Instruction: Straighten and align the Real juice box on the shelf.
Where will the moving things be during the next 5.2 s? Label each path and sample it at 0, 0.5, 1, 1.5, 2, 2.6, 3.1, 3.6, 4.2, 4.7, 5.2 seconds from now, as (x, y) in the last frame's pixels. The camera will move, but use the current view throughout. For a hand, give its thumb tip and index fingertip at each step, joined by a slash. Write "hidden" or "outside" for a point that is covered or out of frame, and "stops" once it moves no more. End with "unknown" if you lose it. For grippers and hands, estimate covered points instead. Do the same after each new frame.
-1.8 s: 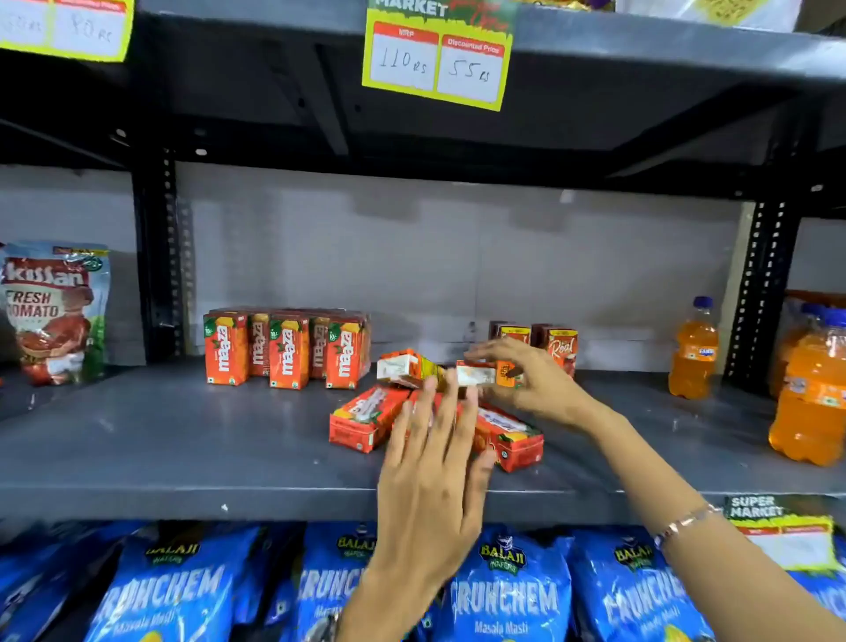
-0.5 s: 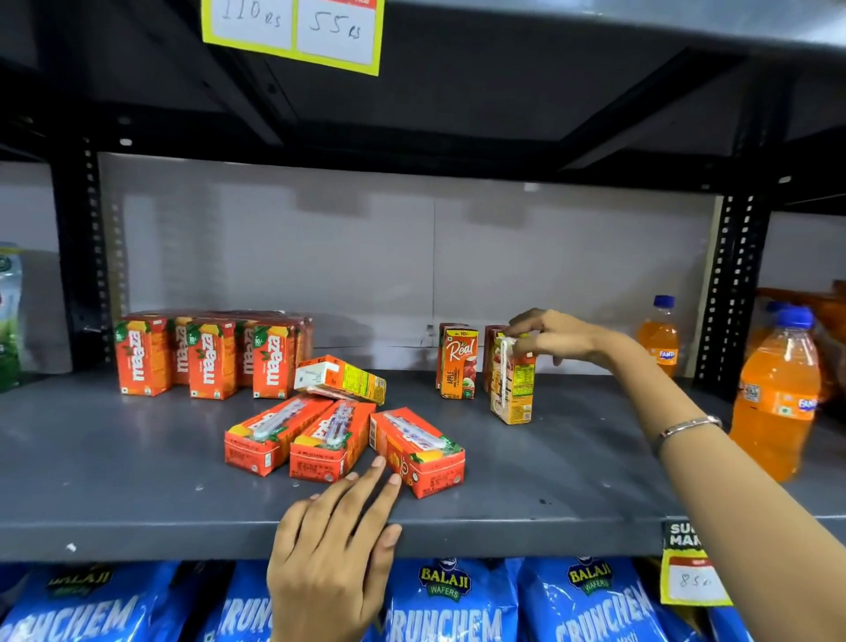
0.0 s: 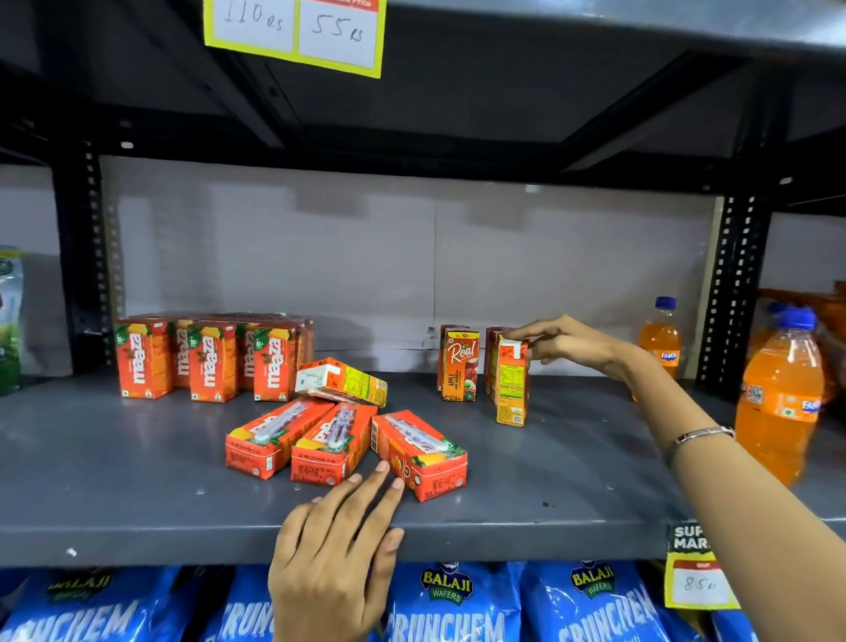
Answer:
Real apple juice box: (341, 383) (341, 383) (341, 383) (340, 384) (424, 370) (469, 378) (471, 379) (480, 384) (465, 384) stops
right hand: (525, 351)/(501, 336) (526, 348)/(522, 336) (521, 350)/(516, 327) (297, 391)/(293, 352) (420, 338)/(402, 321) (469, 335)/(441, 333) (472, 328)/(448, 334) (450, 339)/(450, 338) (435, 343)/(461, 331) (452, 358)/(459, 333) (464, 366)/(458, 326)

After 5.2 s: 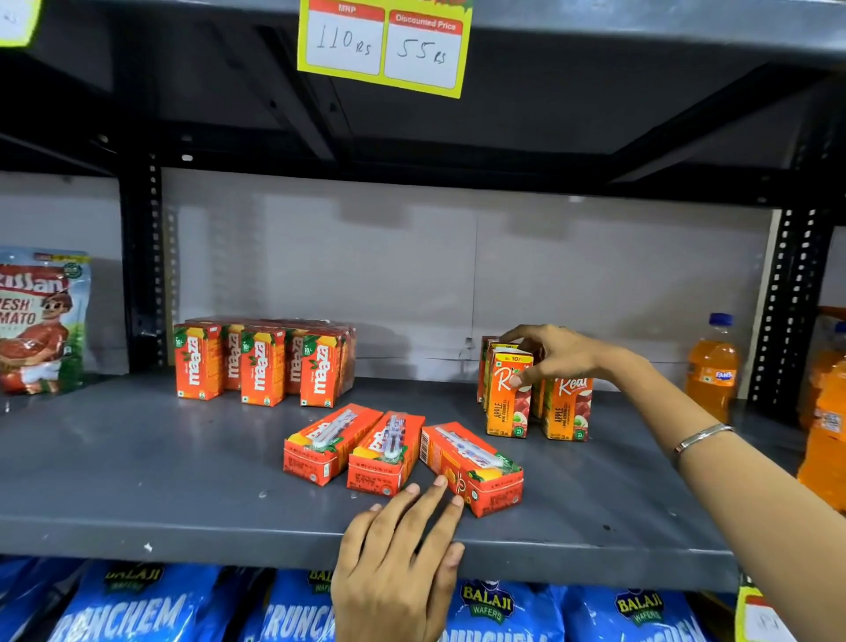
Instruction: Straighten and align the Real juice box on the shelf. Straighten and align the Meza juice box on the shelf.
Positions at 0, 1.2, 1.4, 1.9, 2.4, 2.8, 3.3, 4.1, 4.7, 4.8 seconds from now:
orange Maaza juice box: (330, 442) (330, 442) (332, 444) (315, 432) (211, 380) (143, 380) (143, 383) (126, 386) (141, 385) (143, 384)
left hand: (455, 530)/(460, 498) (369, 546)/(374, 486) (248, 536)/(256, 481) (207, 535)/(196, 468) (64, 517)/(47, 450) (48, 518)/(43, 451) (48, 518)/(46, 450) (46, 517)/(41, 451) stops
right hand: (511, 379)/(503, 339) (377, 394)/(383, 364) (336, 411)/(361, 384) (322, 408)/(340, 395) (217, 370)/(225, 337) (140, 369)/(148, 338) (176, 349)/(141, 337) (91, 367)/(132, 352) (134, 372)/(134, 334) (136, 373)/(136, 333)

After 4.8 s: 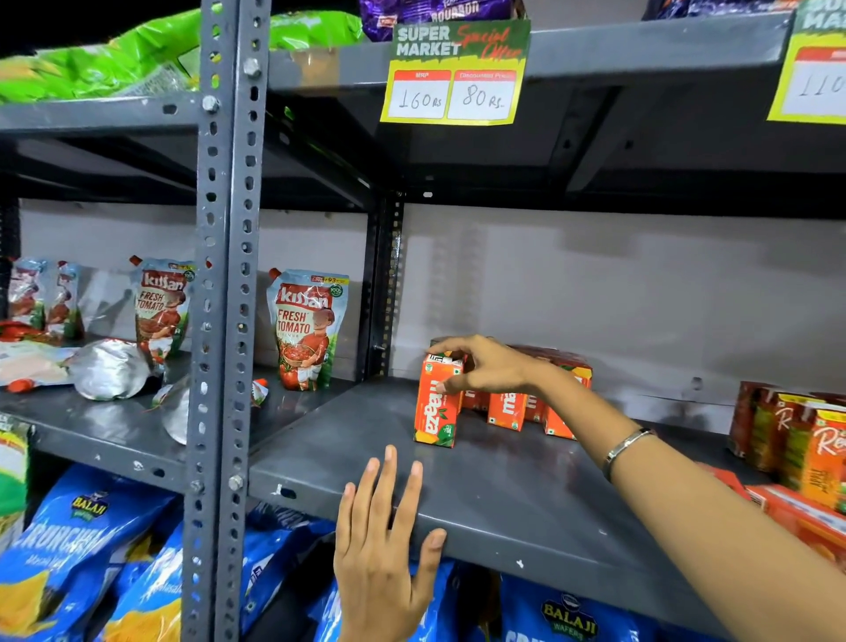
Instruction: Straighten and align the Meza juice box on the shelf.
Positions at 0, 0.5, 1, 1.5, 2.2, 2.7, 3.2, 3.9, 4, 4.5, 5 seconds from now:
orange Maaza juice box: (726, 481) (726, 497) (726, 514) (699, 492) (513, 412) (518, 416) (513, 413) stops
orange Maaza juice box: (801, 516) (801, 516) (801, 516) (801, 516) (801, 516) (801, 516) (801, 516) (801, 516) (801, 516) (801, 516) outside
left hand: (433, 514)/(414, 452) (477, 526)/(467, 459) (614, 535)/(594, 471) (593, 530)/(577, 467) (526, 523)/(513, 465) (527, 522)/(514, 467) (526, 524)/(513, 465) (527, 523)/(514, 468) (527, 523)/(514, 468) (528, 522)/(520, 468) (709, 586)/(680, 508)
right hand: (440, 390)/(427, 352) (478, 391)/(471, 342) (672, 467)/(689, 462) (644, 447)/(660, 438) (485, 380)/(508, 363) (497, 371)/(502, 365) (499, 384)/(498, 365) (513, 408)/(502, 373) (514, 407)/(503, 371) (521, 421)/(517, 360) (766, 485)/(760, 467)

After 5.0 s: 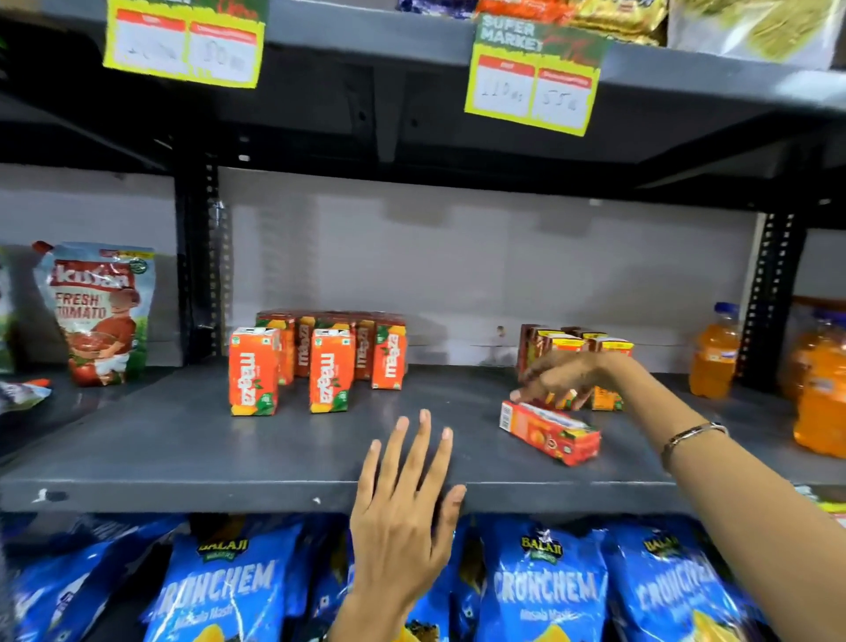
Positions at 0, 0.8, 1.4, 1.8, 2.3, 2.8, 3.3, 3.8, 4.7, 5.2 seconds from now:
orange Maaza juice box: (254, 372) (254, 372) (254, 372) (254, 372) (254, 372) (254, 372) (254, 372) (255, 372) (292, 373) (284, 391)
orange Maaza juice box: (332, 371) (332, 371) (332, 371) (332, 371) (332, 371) (332, 371) (332, 371) (332, 371) (331, 375) (329, 393)
orange Maaza juice box: (550, 432) (442, 371) (375, 366) (378, 367) (384, 369) (386, 368) (389, 367) (389, 368) (365, 373) (370, 395)
left hand: (454, 476)/(440, 425) (380, 462)/(366, 414) (370, 463)/(362, 416) (370, 465)/(361, 418) (370, 464)/(360, 416) (371, 466)/(361, 418) (373, 466)/(364, 413) (266, 411)/(237, 340) (289, 396)/(290, 338) (281, 417)/(282, 343)
right hand: (512, 398)/(517, 386) (418, 341)/(428, 332) (382, 343)/(377, 332) (380, 344)/(391, 332) (378, 357)/(383, 343) (385, 376)/(384, 340) (393, 381)/(394, 334) (398, 400)/(397, 365) (364, 398)/(370, 373) (367, 421)/(371, 389)

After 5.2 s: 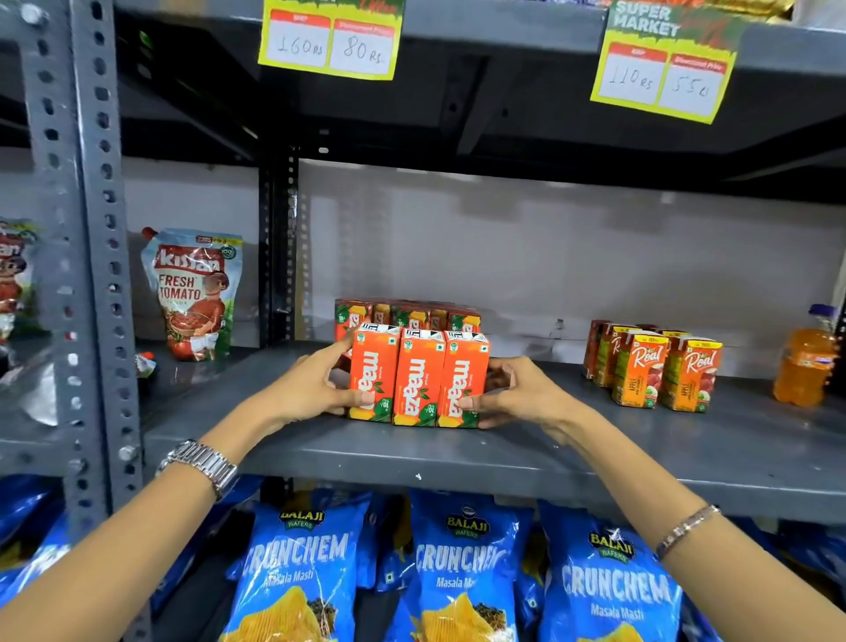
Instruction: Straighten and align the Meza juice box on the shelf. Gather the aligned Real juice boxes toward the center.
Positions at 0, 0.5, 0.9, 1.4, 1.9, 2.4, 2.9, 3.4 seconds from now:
Real apple juice box: (693, 375) (693, 375) (693, 375) (693, 375) (691, 375) (709, 387) (761, 409) (763, 408)
Real apple juice box: (640, 369) (640, 369) (640, 369) (640, 369) (640, 371) (669, 383) (712, 403) (715, 404)
left hand: (377, 397)/(375, 328) (380, 400)/(361, 322) (382, 405)/(357, 320) (648, 362)/(619, 237) (643, 386)/(605, 344) (673, 398)/(638, 353) (714, 418)/(677, 362) (720, 418)/(679, 362)
right hand: (458, 406)/(456, 376) (457, 406)/(459, 376) (461, 416)/(467, 373) (671, 372)/(660, 360) (701, 400)/(694, 377) (716, 403)/(698, 380) (768, 428)/(742, 403) (768, 429)/(750, 406)

